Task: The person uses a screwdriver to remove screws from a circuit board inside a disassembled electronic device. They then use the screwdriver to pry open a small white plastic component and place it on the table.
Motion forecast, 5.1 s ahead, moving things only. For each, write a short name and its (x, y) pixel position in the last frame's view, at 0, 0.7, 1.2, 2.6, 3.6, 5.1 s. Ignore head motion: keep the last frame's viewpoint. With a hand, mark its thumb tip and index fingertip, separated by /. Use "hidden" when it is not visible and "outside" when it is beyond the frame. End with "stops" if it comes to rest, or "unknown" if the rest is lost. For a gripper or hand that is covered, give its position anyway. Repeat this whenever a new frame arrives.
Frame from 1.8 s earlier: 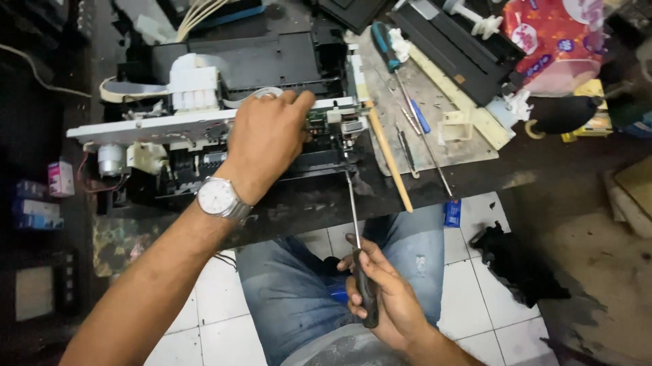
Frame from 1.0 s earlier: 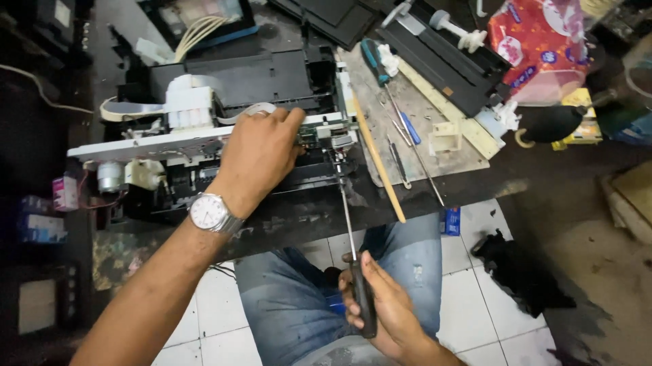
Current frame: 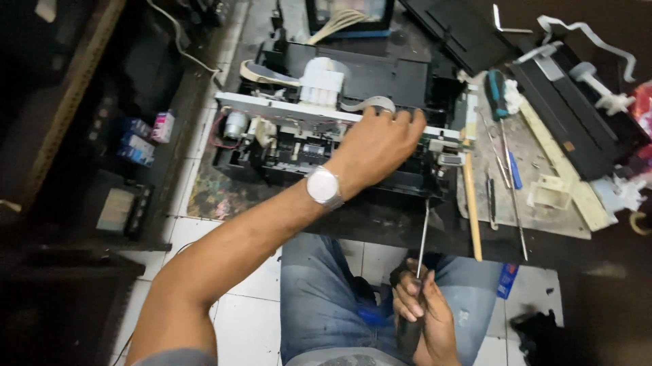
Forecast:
black-handled long screwdriver: (419, 277) (423, 272) (414, 270) (414, 268) (418, 266) (427, 261)
left hand: (403, 140)/(420, 110) (406, 137)/(422, 109) (393, 135)/(421, 112) (407, 150)/(422, 111) (428, 151)/(433, 124) (429, 152)/(439, 116)
right hand: (431, 272)/(408, 263) (424, 288)/(415, 259) (421, 275)/(413, 288) (425, 274)/(412, 277) (414, 276)/(417, 276) (422, 307)/(446, 275)

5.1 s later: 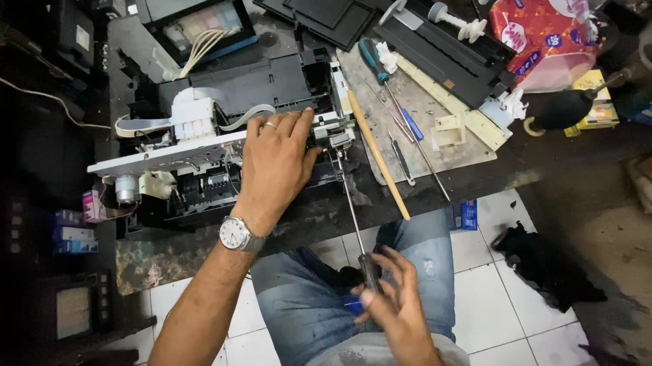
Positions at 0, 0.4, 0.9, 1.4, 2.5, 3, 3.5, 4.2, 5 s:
black-handled long screwdriver: (361, 244) (359, 245) (360, 243) (369, 239) (357, 242) (353, 242) (369, 244) (383, 232) (381, 232)
left hand: (319, 146)/(310, 110) (319, 143)/(312, 115) (318, 144)/(312, 113) (321, 145)/(308, 118) (320, 144)/(313, 115) (320, 145)/(311, 116) (321, 146)/(315, 110) (343, 143)/(343, 128) (345, 142)/(337, 134)
right hand: (365, 291)/(385, 249) (362, 292)/(371, 249) (371, 275)/(363, 271) (381, 260)/(374, 266) (363, 253)/(350, 255) (350, 253)/(347, 252) (371, 257)/(357, 250) (388, 256)/(376, 244) (382, 256)/(378, 231)

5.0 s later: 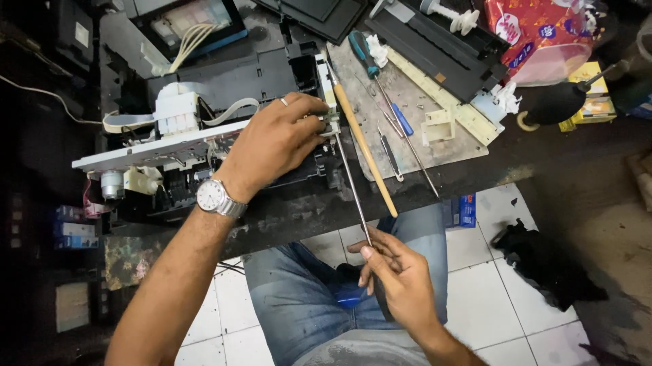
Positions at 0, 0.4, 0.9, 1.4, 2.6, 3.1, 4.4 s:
black-handled long screwdriver: (365, 229) (366, 227) (366, 225) (365, 225) (366, 225) (366, 224) (394, 241)
left hand: (326, 137)/(319, 129) (323, 138)/(323, 116) (324, 137)/(324, 109) (324, 138)/(323, 107) (324, 137)/(323, 105) (324, 137)/(325, 106) (304, 195)/(284, 174)
right hand: (365, 252)/(363, 228) (360, 250)/(369, 220) (361, 250)/(368, 220) (362, 250)/(367, 222) (361, 250)/(367, 222) (363, 249)/(367, 218) (399, 285)/(390, 245)

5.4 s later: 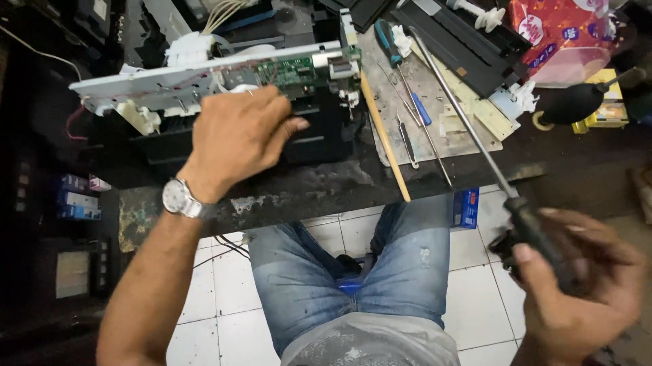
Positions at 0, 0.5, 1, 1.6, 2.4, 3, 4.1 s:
black-handled long screwdriver: (506, 189) (497, 182) (448, 143) (425, 135) (386, 217) (385, 217) (392, 212)
disassembled printer chassis: (226, 89) (218, 80) (218, 76) (219, 76) (239, 109) stops
left hand: (305, 122)/(272, 127) (301, 89)/(259, 97) (303, 82)/(257, 92) (305, 84)/(261, 92) (323, 162)/(294, 169) (354, 120)/(345, 81) (347, 109)/(351, 92)
right hand: (522, 244)/(578, 235) (553, 255)/(575, 205) (465, 200)/(523, 224) (430, 202)/(442, 214) (389, 278)/(406, 246) (388, 264)/(398, 243) (403, 239)/(391, 262)

